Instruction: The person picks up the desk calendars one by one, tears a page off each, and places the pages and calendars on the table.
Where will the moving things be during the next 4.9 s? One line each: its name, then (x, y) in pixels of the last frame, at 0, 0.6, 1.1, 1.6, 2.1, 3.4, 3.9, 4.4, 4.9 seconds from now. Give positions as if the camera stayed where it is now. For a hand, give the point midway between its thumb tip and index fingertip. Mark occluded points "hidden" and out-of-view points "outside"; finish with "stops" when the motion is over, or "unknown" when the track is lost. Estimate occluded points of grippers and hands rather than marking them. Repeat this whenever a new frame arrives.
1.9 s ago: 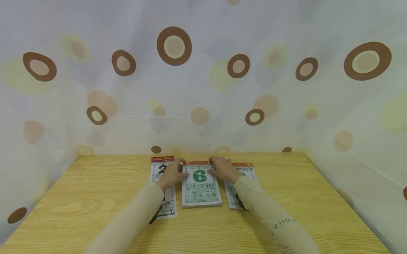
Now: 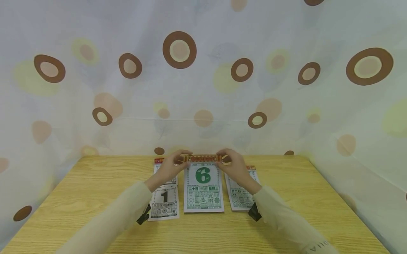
green tear-off calendar with red-gold binding: (203, 183) (204, 176) (205, 173) (204, 172) (203, 172) (202, 169) (202, 167) (203, 165) (203, 163)
left hand: (197, 156) (197, 153) (197, 150) (197, 149) (197, 149) (195, 145) (195, 142) stops
right hand: (219, 157) (222, 153) (223, 150) (223, 149) (222, 150) (219, 156) (208, 175) (202, 183) (200, 184)

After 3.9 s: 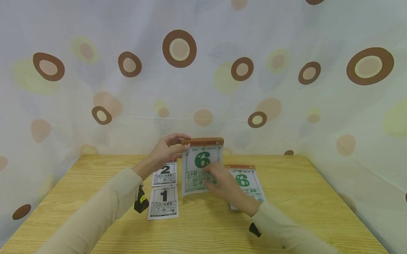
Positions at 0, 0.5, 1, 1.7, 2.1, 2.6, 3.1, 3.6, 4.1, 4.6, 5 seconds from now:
calendar page with green 6: hidden hidden hidden hidden (201, 167) (202, 167) (201, 165) (201, 165) (204, 163) (210, 159) (214, 158)
right hand: (207, 175) (201, 182) (200, 183) (200, 183) (200, 184) (202, 184) (207, 179) (215, 170) (222, 163) (231, 157) (233, 156)

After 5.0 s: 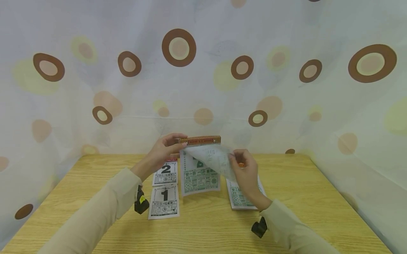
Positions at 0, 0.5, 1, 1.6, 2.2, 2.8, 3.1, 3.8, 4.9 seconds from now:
green tear-off calendar with red-gold binding: (201, 166) (200, 166) (200, 166) (199, 167) (198, 167) (197, 169) (197, 169) (194, 171) (193, 172)
calendar page with green 6: (214, 157) (214, 157) (215, 158) (216, 158) (219, 157) (221, 156) (222, 156) (227, 152) (233, 146)
right hand: (234, 155) (234, 154) (236, 153) (237, 153) (240, 151) (246, 150) (246, 149) (254, 146) (261, 143)

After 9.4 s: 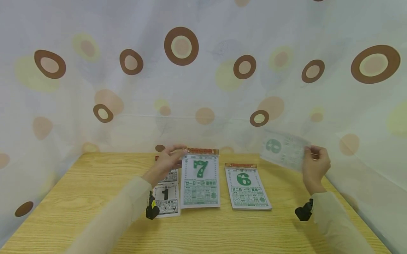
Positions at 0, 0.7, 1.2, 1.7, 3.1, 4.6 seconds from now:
calendar page with green 6: (284, 150) (296, 155) (290, 162) (283, 170) (283, 176) (283, 176)
left hand: (192, 148) (195, 152) (196, 154) (196, 156) (194, 162) (200, 170)
right hand: (308, 146) (317, 149) (306, 157) (298, 167) (289, 188) (284, 185)

